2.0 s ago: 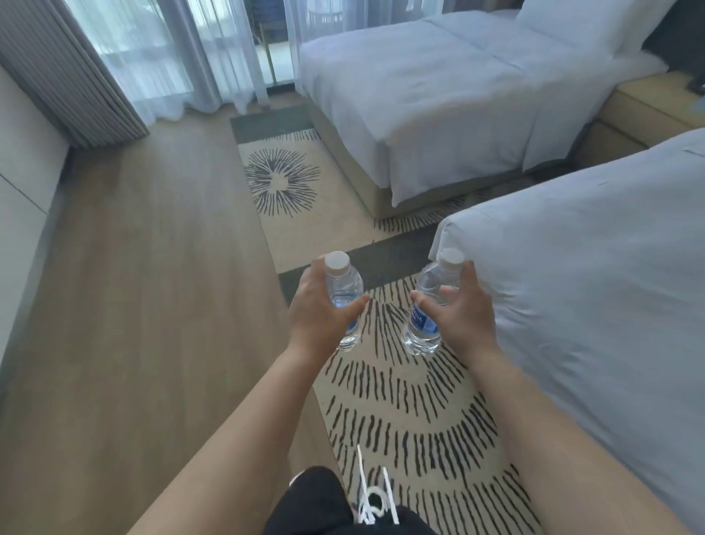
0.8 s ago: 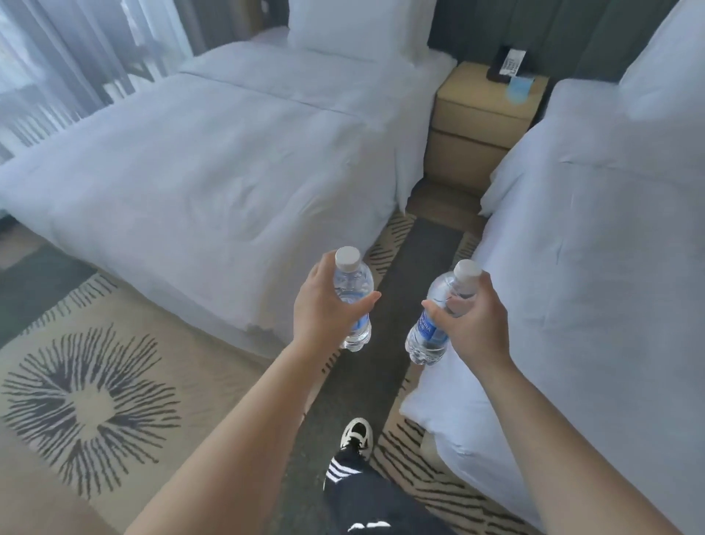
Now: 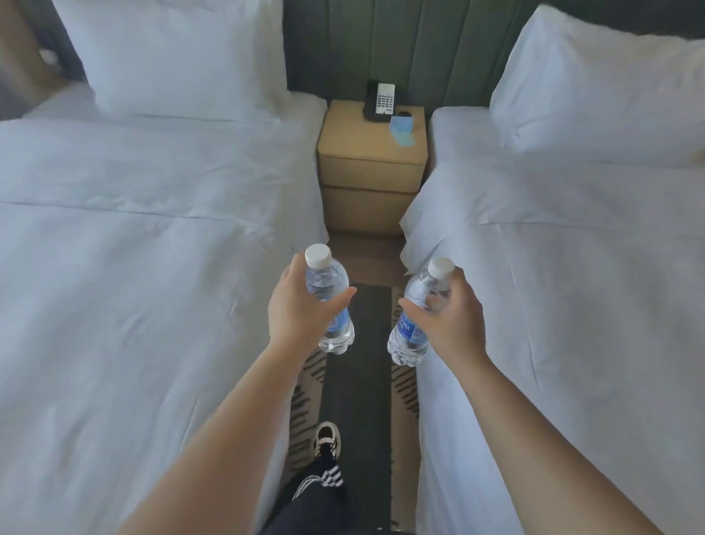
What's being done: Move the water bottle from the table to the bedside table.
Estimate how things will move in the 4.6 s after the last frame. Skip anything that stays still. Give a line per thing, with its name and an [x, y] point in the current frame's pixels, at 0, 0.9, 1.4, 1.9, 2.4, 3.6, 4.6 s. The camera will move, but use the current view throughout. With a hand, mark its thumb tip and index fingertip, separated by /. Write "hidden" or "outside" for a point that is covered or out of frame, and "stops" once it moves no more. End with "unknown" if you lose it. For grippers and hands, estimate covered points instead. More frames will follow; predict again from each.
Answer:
clear water bottle with blue label: [329, 299] [359, 97] [351, 72] [338, 68] [339, 77] stops
clear water bottle with blue label: [420, 312] [406, 92] [390, 64] [365, 62] [355, 73] stops
left hand: [353, 289]/[322, 264] [372, 92]/[355, 82] [362, 67]/[345, 59] [347, 66]/[336, 60] [345, 77]/[338, 69] [349, 72]/[340, 66] [345, 70]/[341, 66]
right hand: [400, 299]/[433, 272] [396, 95]/[413, 83] [382, 69]/[395, 61] [358, 69]/[368, 63] [349, 78]/[356, 72] [349, 76]/[357, 68] [352, 71]/[356, 64]

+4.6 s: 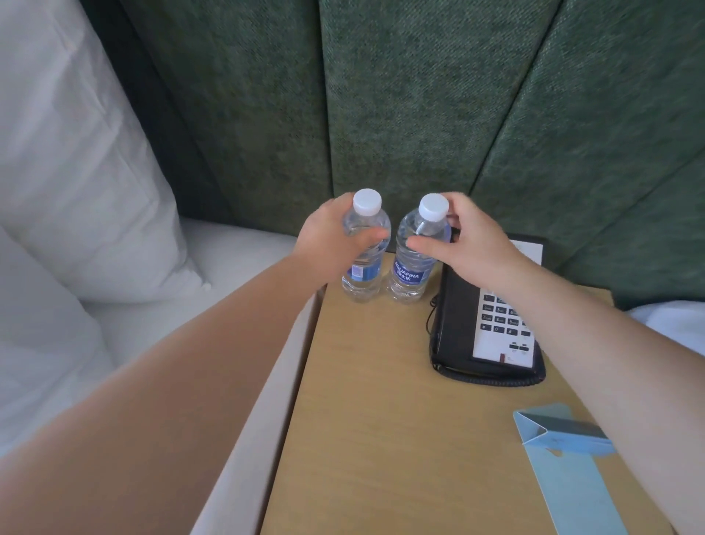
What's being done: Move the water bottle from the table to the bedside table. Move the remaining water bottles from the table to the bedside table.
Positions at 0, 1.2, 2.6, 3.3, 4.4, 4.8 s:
clear water bottle with blue label: [365, 246] [358, 249] [377, 219] [384, 203] hidden hidden
clear water bottle with blue label: [419, 249] [417, 249] [422, 231] [409, 247] [409, 247] hidden
left hand: [382, 227]/[368, 200] [378, 236]/[354, 201] [390, 204]/[371, 185] [403, 243]/[366, 189] unknown
right hand: [408, 237]/[426, 200] [412, 235]/[427, 211] [419, 217]/[441, 196] [529, 269]/[561, 218] unknown

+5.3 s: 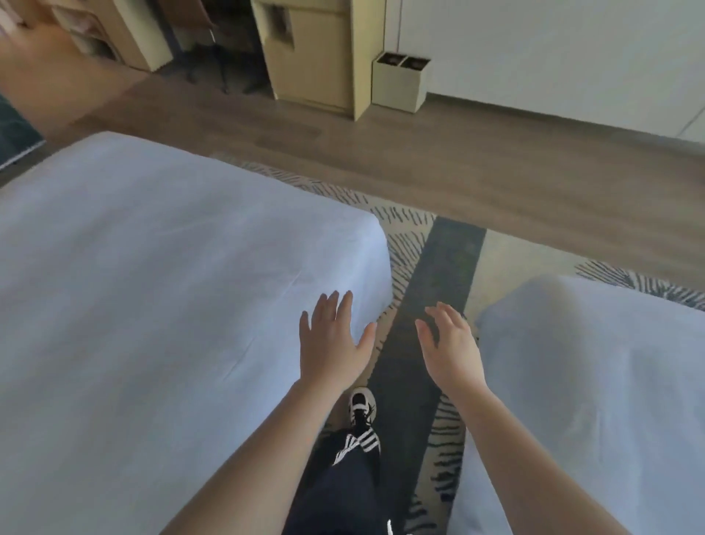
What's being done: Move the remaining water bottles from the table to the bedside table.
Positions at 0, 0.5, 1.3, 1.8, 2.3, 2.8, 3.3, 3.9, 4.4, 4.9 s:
left hand: [372, 319]/[349, 288] [405, 173]/[390, 158] [397, 59]/[378, 58] [326, 38]/[309, 39] [273, 6]/[259, 7] outside outside outside outside outside
right hand: [419, 320]/[427, 307] [438, 172]/[444, 170] [424, 56]/[424, 57] [345, 38]/[344, 40] [292, 7]/[291, 8] outside outside outside outside outside

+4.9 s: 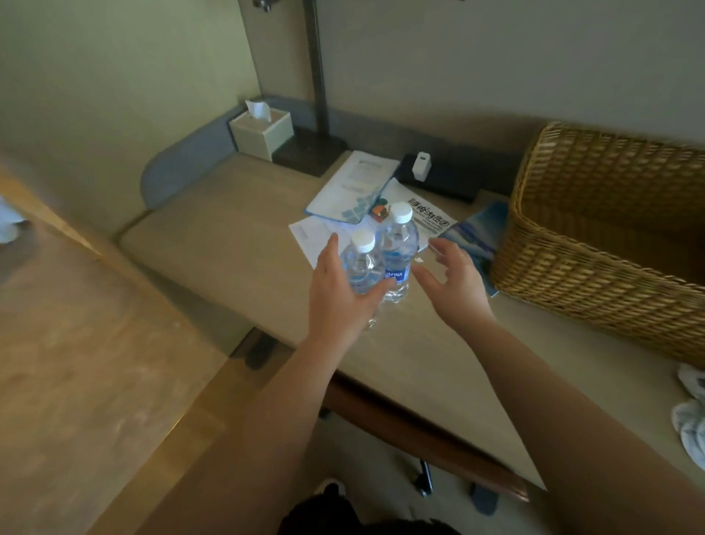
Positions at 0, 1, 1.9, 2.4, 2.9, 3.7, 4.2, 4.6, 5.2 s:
clear water bottle with blue label: [365, 276] [422, 295] outside hidden hidden hidden hidden hidden hidden
clear water bottle with blue label: [398, 252] [495, 311] hidden hidden hidden hidden hidden hidden hidden
left hand: [395, 278]/[338, 235] [447, 296]/[431, 257] unknown
right hand: [413, 264]/[427, 239] [479, 289]/[517, 288] unknown

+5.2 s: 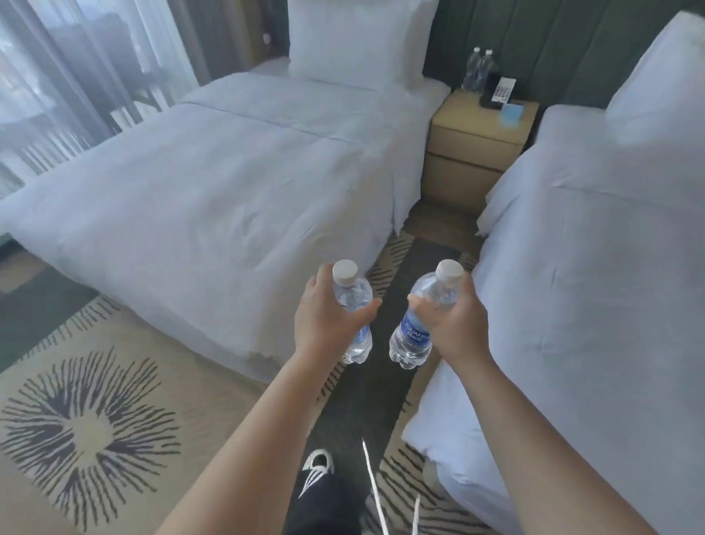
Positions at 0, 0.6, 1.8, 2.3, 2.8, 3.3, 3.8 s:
clear water bottle with blue label: [352, 312] [386, 157] [489, 65] [501, 42] [532, 42] [533, 63] [528, 70]
clear water bottle with blue label: [425, 314] [431, 172] [516, 74] [524, 50] [553, 48] [549, 69] [542, 75]
left hand: [378, 300]/[346, 275] [405, 154]/[388, 134] [500, 61]/[489, 54] [512, 39]/[503, 32] [541, 40]/[534, 35] [540, 62]/[532, 57] [533, 73]/[532, 65]
right hand: [409, 295]/[438, 272] [427, 152]/[451, 150] [512, 66]/[527, 62] [522, 43]/[534, 40] [549, 44]/[560, 41] [545, 63]/[554, 63] [537, 72]/[546, 69]

